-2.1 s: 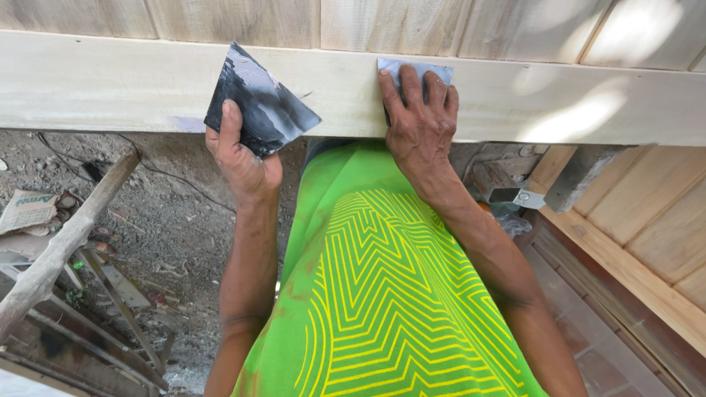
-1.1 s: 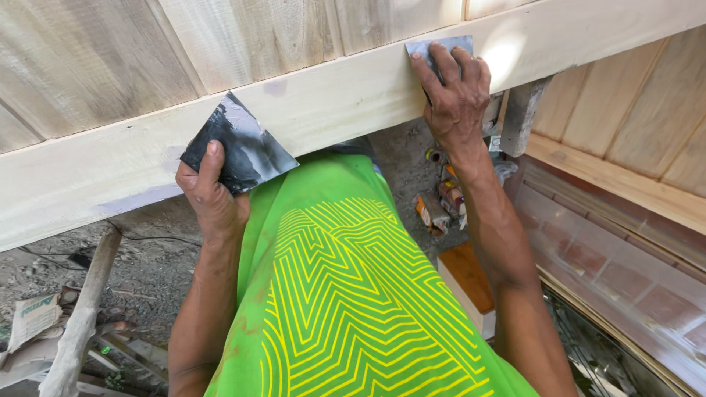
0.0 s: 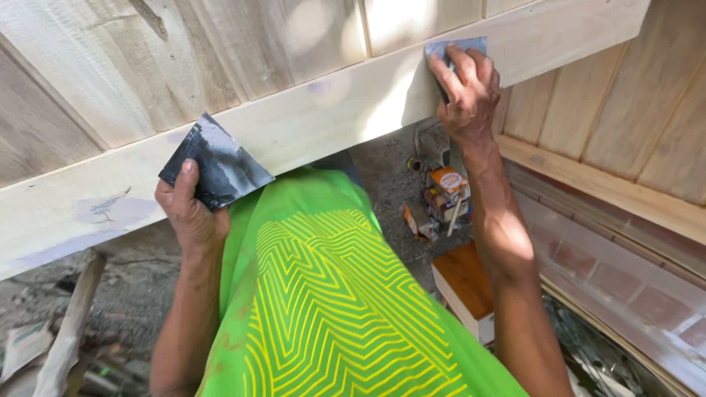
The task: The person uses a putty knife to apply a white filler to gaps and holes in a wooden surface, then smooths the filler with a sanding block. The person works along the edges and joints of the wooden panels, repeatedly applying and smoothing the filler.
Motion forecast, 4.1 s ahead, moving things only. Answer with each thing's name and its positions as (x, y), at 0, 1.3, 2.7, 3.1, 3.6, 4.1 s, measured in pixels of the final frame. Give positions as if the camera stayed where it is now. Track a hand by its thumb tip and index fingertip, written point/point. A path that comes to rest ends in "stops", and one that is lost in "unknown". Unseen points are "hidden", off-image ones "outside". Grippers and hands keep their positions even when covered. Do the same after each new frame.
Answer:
dark flat putty scraper: (215, 164) (372, 124) (576, 90) (555, 105) (533, 40) (540, 35)
gray flat putty scraper: (456, 60) (553, 17) (563, 121) (697, 65) outside outside
left hand: (190, 164)/(197, 154) (357, 122)/(357, 111) (568, 106)/(570, 83) (554, 91)/(548, 86) (521, 35)/(504, 64) (533, 28)/(513, 53)
right hand: (451, 82)/(434, 58) (542, 48)/(534, 22) (574, 123)/(570, 102) (685, 70)/(705, 45) outside (619, 11)/outside

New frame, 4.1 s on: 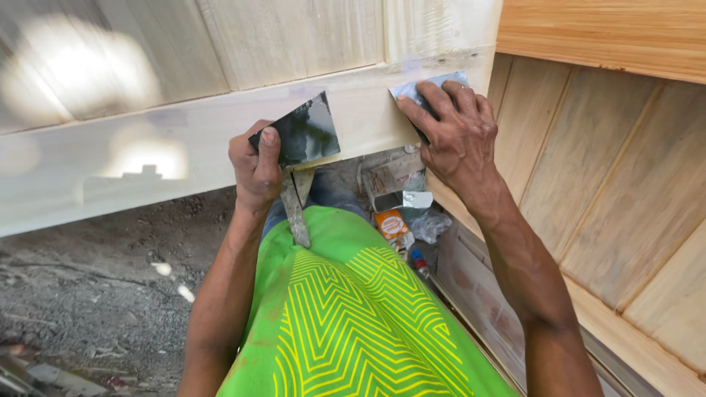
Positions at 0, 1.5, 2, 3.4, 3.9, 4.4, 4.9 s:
dark flat putty scraper: (302, 132) (307, 131) (304, 129) (368, 137) (395, 174) (305, 141) (310, 143)
gray flat putty scraper: (428, 97) (486, 73) (496, 70) (449, 190) (442, 176) (486, 79) (491, 74)
left hand: (269, 125)/(278, 145) (275, 129)/(287, 130) (270, 128)/(283, 136) (357, 138)/(356, 111) (408, 182)/(412, 156) (291, 140)/(294, 129) (300, 140)/(300, 132)
right hand: (425, 117)/(403, 92) (472, 102)/(457, 79) (479, 99)/(463, 79) (442, 189)/(450, 162) (446, 177)/(451, 149) (488, 94)/(478, 67) (481, 94)/(471, 69)

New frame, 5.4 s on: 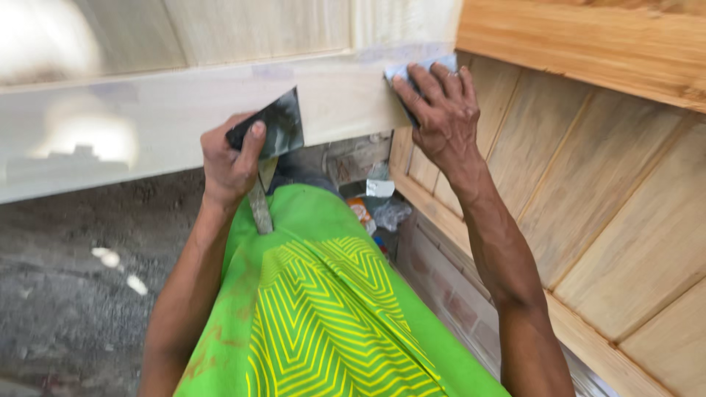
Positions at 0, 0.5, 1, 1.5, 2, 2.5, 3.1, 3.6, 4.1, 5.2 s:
dark flat putty scraper: (274, 126) (277, 127) (278, 128) (277, 133) (278, 127) (277, 121) (318, 144) (378, 179) (314, 207) (363, 182)
gray flat putty scraper: (420, 78) (405, 70) (395, 105) (404, 105) (437, 84) (399, 115) (368, 163) (530, 74) outside outside
left hand: (260, 122)/(261, 114) (266, 123)/(267, 116) (267, 123)/(268, 115) (268, 128)/(268, 120) (266, 123)/(268, 116) (270, 121)/(264, 106) (305, 138)/(308, 115) (362, 184)/(353, 158) (303, 216)/(296, 202) (352, 194)/(339, 177)
right hand: (415, 96)/(398, 75) (400, 93)/(378, 69) (398, 121)/(377, 101) (394, 132)/(380, 101) (424, 100)/(416, 78) (407, 126)/(390, 96) (375, 180)/(372, 159) (552, 73)/(544, 42) outside outside

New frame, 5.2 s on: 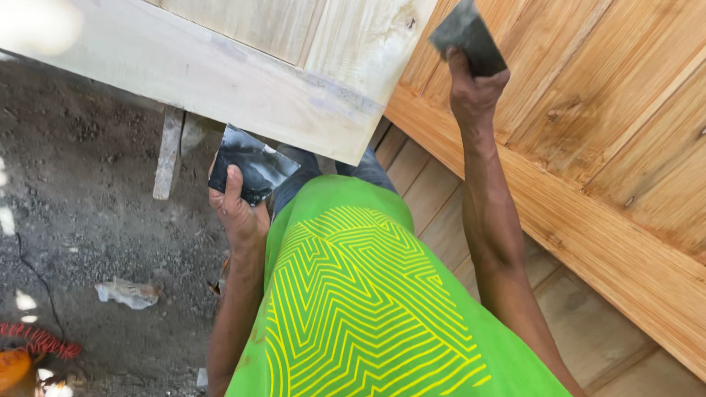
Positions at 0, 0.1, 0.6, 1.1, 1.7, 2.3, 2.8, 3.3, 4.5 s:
dark flat putty scraper: (252, 167) (258, 169) (276, 167) (286, 169) (289, 174) (288, 175) (282, 173) (291, 150) (313, 149)
gray flat putty scraper: (468, 39) (461, 26) (448, 17) (460, 8) (465, 14) (463, 19) (459, 20) (462, 16) (437, 49)
left hand: (234, 169)/(232, 152) (243, 169)/(241, 153) (261, 172)/(255, 156) (272, 169)/(266, 150) (275, 178)/(271, 165) (274, 181)/(270, 167) (268, 179)/(265, 167) (279, 154)/(273, 137) (301, 150)/(295, 132)
right hand: (446, 55)/(460, 51) (449, 41)/(472, 37) (436, 25)/(452, 14) (451, 17)/(454, 2) (448, 9)/outside (449, 19)/(453, 7) (443, 20)/(445, 10) (447, 15)/(464, 6) (441, 60)/(439, 38)

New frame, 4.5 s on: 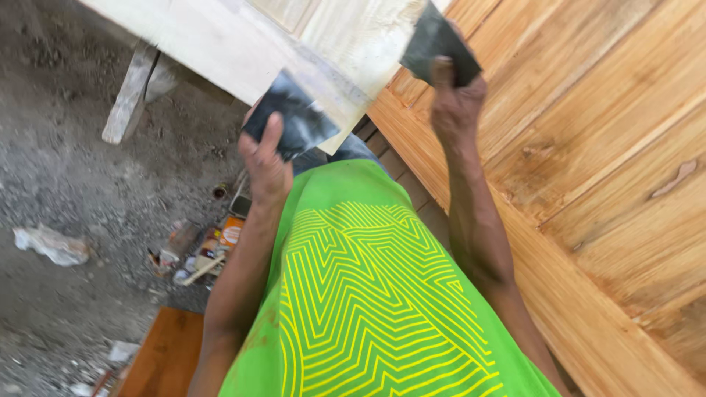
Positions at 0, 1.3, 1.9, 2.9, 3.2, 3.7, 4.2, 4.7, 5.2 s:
dark flat putty scraper: (290, 117) (298, 83) (300, 95) (303, 122) (294, 127) (168, 169) outside outside outside
gray flat putty scraper: (439, 50) (454, 15) (451, 17) (445, 56) (441, 44) (175, 198) outside outside outside
left hand: (276, 114)/(275, 94) (286, 82)/(288, 66) (292, 95)/(294, 81) (290, 120)/(296, 106) (278, 129)/(282, 116) (151, 169)/(147, 145) outside outside outside
right hand: (440, 61)/(444, 39) (457, 33)/(443, 29) (457, 44)/(440, 33) (440, 78)/(429, 62) (428, 66)/(420, 44) (181, 198)/(158, 183) outside outside outside

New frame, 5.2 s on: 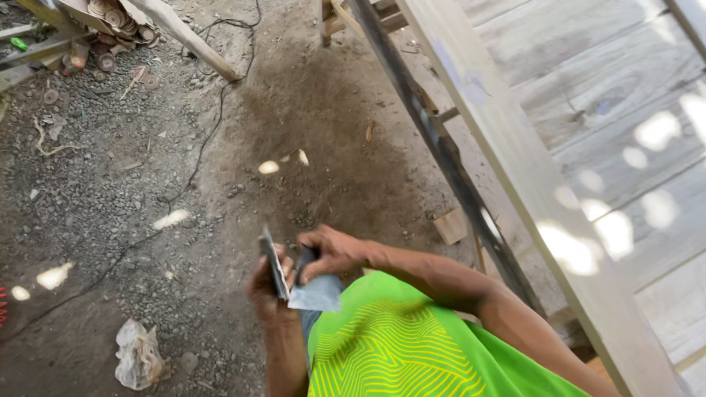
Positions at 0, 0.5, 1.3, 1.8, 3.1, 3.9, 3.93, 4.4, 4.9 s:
dark flat putty scraper: (274, 265) (208, 131) (204, 7) outside outside outside outside outside outside
gray flat putty scraper: (316, 285) (261, 143) (250, 16) outside outside outside outside outside outside
left hand: (263, 264)/(269, 251) (199, 131)/(199, 120) outside/(221, 1) outside outside outside outside outside outside
right hand: (306, 279)/(313, 261) (264, 138)/(275, 138) (248, 4)/(263, 10) outside outside outside outside outside outside

